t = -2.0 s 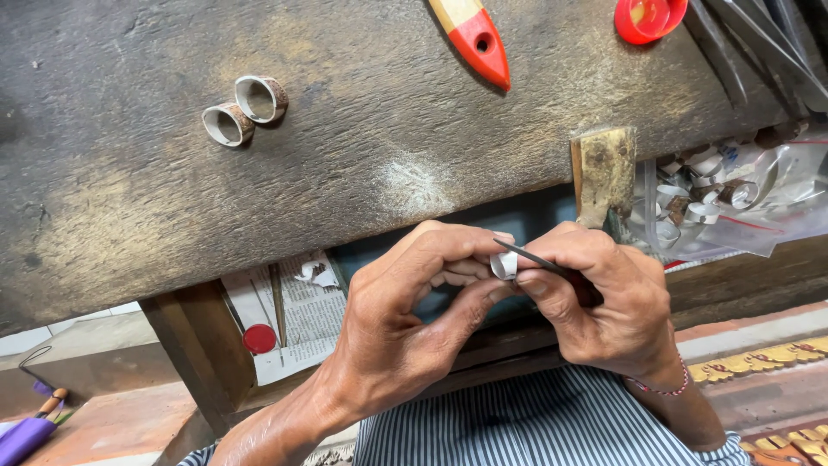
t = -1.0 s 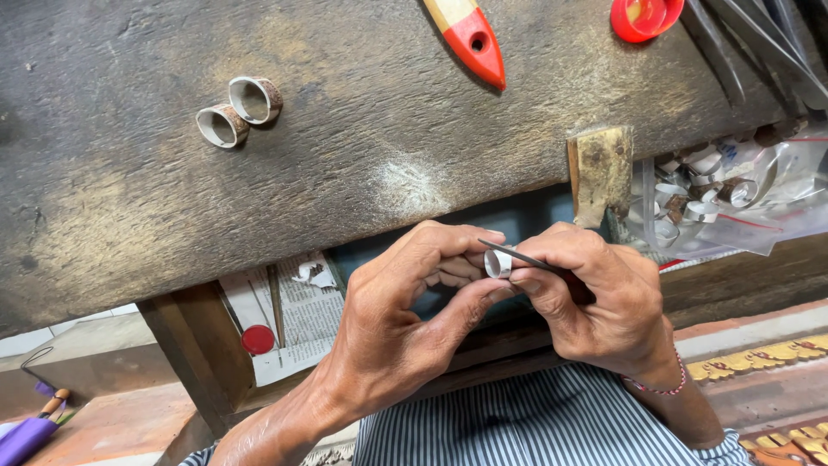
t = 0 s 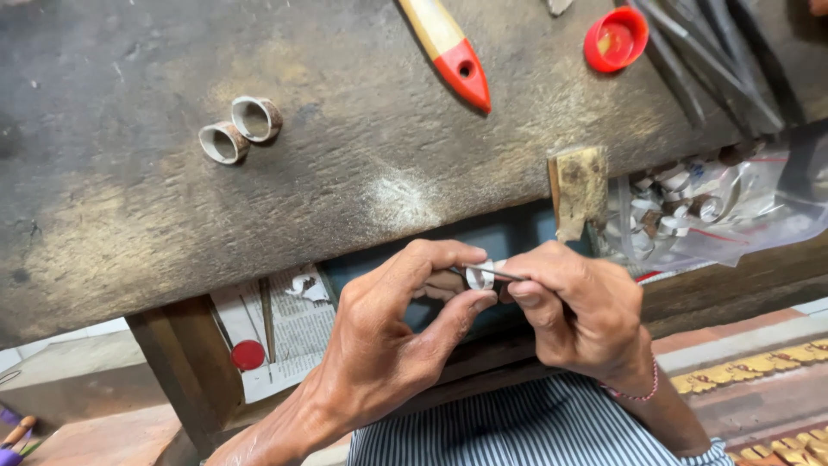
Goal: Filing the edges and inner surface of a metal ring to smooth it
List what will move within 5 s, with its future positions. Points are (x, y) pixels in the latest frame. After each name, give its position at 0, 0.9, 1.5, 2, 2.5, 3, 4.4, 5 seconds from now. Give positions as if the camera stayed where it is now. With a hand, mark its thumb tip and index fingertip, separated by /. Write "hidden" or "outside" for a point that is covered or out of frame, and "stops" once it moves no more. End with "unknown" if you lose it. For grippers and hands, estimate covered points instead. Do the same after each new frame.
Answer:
silver ring with flat face: (480, 276) (484, 296) (465, 286) (477, 271) (489, 267) (484, 262) (503, 271) (494, 286)
needle file with red handle: (520, 278) (452, 149) (463, 157) stops
shiny silver band ring: (709, 208) (709, 208) (709, 208) (709, 208) (730, 209) (733, 216) (786, 167) (531, 293)
left hand: (486, 298)/(478, 257) (483, 316)/(474, 300) (462, 307)/(468, 280) (474, 290)/(477, 265) (486, 285)/(490, 262) (483, 282)/(484, 252) (505, 298)/(502, 255) (498, 315)/(503, 267)
right hand: (524, 288)/(508, 265) (463, 138)/(403, 132) (670, 264)/(666, 263) (737, 209)/(774, 194) (759, 205)/(756, 197) (751, 222)/(755, 214) (774, 178)/(816, 158) (533, 313)/(534, 273)

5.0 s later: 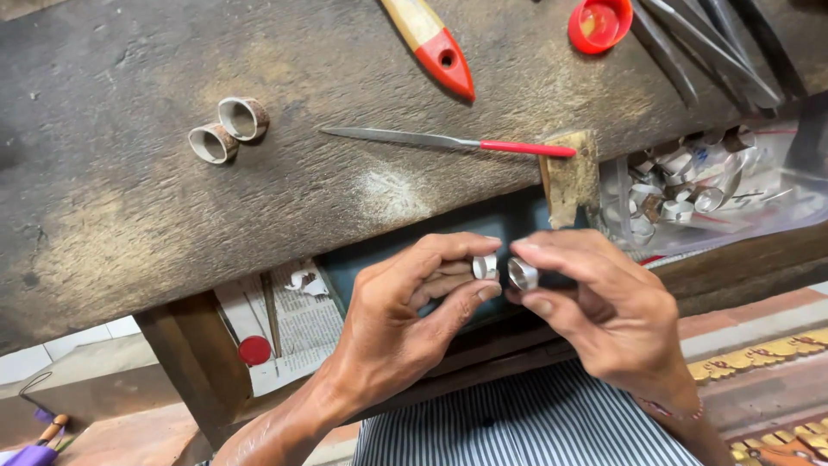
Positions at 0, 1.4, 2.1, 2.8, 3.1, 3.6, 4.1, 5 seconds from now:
shiny silver band ring: (523, 273) (508, 261) (504, 262) (577, 245) (734, 186) (700, 178) (688, 180) (688, 180)
left hand: (489, 296)/(493, 248) (488, 285)/(486, 249) (486, 287)/(487, 251) (488, 291)/(486, 250) (484, 290)/(485, 246) (488, 289)/(478, 248) (487, 292)/(477, 252) (452, 285)/(492, 255)
right hand: (527, 293)/(526, 253) (518, 281)/(512, 243) (515, 282)/(509, 244) (590, 266)/(595, 229) (733, 197)/(741, 165) (715, 194)/(721, 165) unknown

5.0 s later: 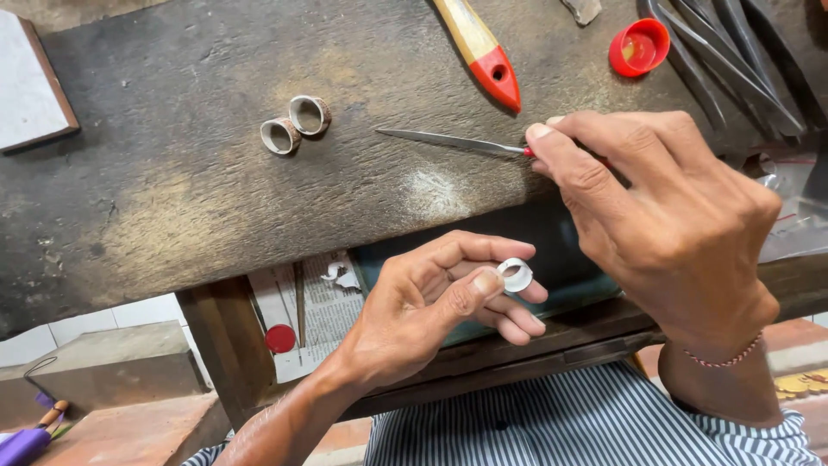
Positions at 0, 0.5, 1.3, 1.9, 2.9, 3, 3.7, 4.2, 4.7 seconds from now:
silver ring with flat face: (514, 274) (511, 271) (507, 268) (437, 225) (423, 213) (423, 213) stops
needle file with red handle: (497, 148) (497, 146) (756, 166) (554, 256) (507, 239) (498, 244) (502, 243) (503, 238) (501, 230)
left hand: (495, 278)/(530, 256) (491, 273)/(524, 255) (489, 273)/(514, 250) (431, 246)/(428, 210) (421, 225)/(414, 194) (423, 225)/(414, 193) (425, 215)/(418, 194) stops
right hand: (549, 128)/(536, 132) (556, 127)/(539, 131) (686, 172)/(641, 170) (565, 268)/(546, 242) (527, 271)/(502, 231) (524, 274)/(495, 239) (553, 274)/(492, 240) (552, 270)/(495, 235) (559, 260)/(496, 229)

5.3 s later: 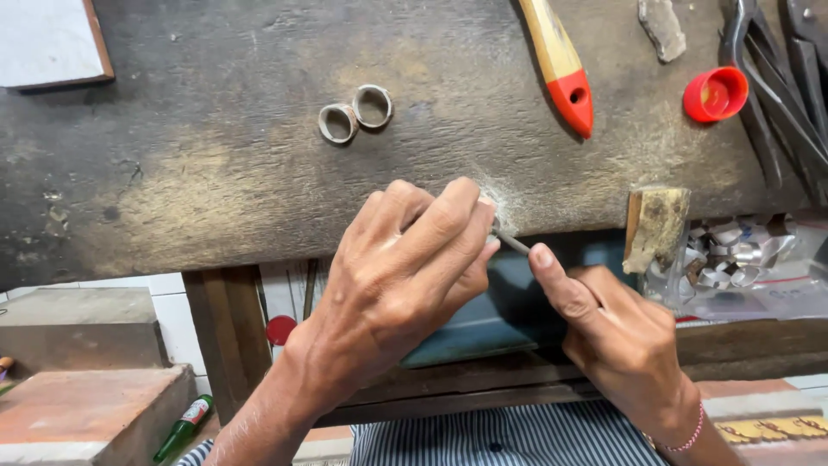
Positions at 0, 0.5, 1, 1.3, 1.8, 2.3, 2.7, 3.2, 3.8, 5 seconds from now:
needle file with red handle: (540, 258) (537, 257) (539, 250) (537, 256) (537, 251) (535, 254) (565, 257) (542, 267) (536, 253) (540, 259)
left hand: (488, 228)/(484, 209) (488, 228)/(480, 212) (490, 228)/(480, 214) (492, 232)/(477, 217) (492, 233)/(471, 219) (493, 232)/(471, 222) (496, 240)/(470, 215) (493, 236)/(474, 218) (487, 235)/(476, 222) (490, 231)/(473, 227)
right hand: (592, 289)/(541, 253) (583, 295)/(541, 253) (580, 284)/(543, 249) (580, 289)/(541, 251) (570, 286)/(541, 251) (571, 287)/(538, 253) (587, 282)/(562, 245) (572, 297)/(544, 261) (569, 286)/(542, 251) (571, 287)/(544, 254)

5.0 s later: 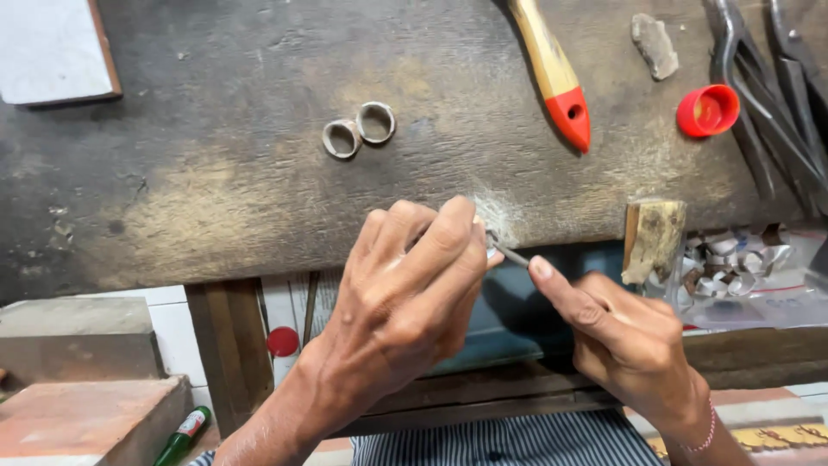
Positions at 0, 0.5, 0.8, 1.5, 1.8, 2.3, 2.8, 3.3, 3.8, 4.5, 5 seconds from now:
silver ring with flat face: (490, 243) (492, 246) (490, 244) (493, 248) (493, 247) (491, 246) (491, 251) (508, 274) (555, 310) stops
needle file with red handle: (540, 269) (539, 269) (533, 259) (539, 265) (532, 257) (533, 254) (534, 257) (601, 305) (592, 304) stops
left hand: (491, 244)/(474, 240) (487, 244)/(475, 240) (485, 247)/(477, 239) (487, 246)/(478, 239) (485, 247)/(478, 241) (483, 243)/(477, 241) (483, 247)/(473, 250) (518, 289)/(500, 262) (565, 333)/(556, 295) (570, 340)/(549, 303) (563, 331)/(557, 295)
right hand: (571, 297)/(544, 265) (571, 299)/(544, 264) (567, 297)/(541, 261) (563, 301)/(541, 264) (562, 298)/(542, 261) (567, 296)/(542, 258) (570, 296)/(541, 262) (603, 313)/(584, 271) (576, 311)/(566, 303) (574, 308)/(553, 299) (571, 311)/(560, 302)

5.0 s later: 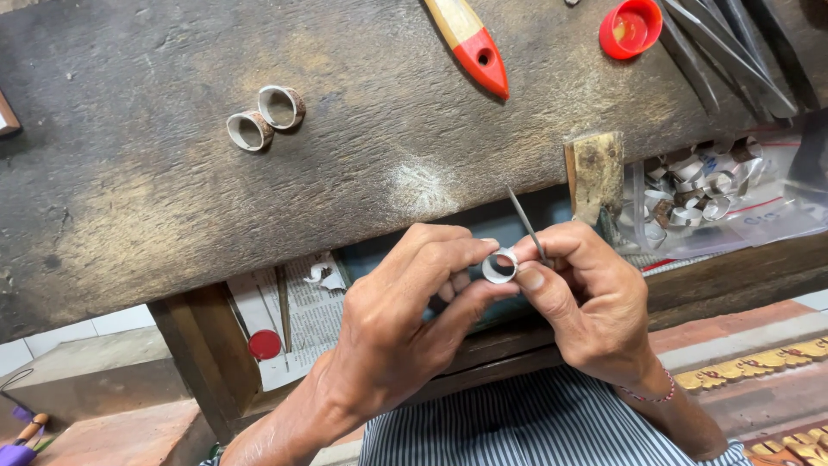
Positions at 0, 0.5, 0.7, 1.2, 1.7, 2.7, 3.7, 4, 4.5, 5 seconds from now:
silver ring with flat face: (499, 265) (495, 258) (493, 257) (494, 258) (496, 259) (599, 150) (606, 129) (610, 131) (620, 126) (619, 125)
needle file with red handle: (543, 258) (539, 265) (544, 260) (546, 266) (542, 268) (677, 230) (644, 197) (649, 202) (653, 193) (658, 190)
left hand: (505, 288)/(492, 253) (492, 279)/(493, 239) (490, 279)/(492, 239) (487, 277)/(492, 238) (495, 286)/(490, 243) (599, 172)/(607, 130) (616, 143)/(614, 106) (613, 138)/(589, 140) (610, 140)/(622, 106) (624, 146)/(625, 106)
right hand: (527, 266)/(517, 259) (525, 271)/(516, 257) (528, 266)/(520, 255) (526, 268)/(520, 256) (520, 277)/(519, 257) (664, 245)/(687, 208) (685, 221)/(654, 191) (712, 220)/(662, 189) (710, 213)/(660, 188) (706, 211)/(668, 184)

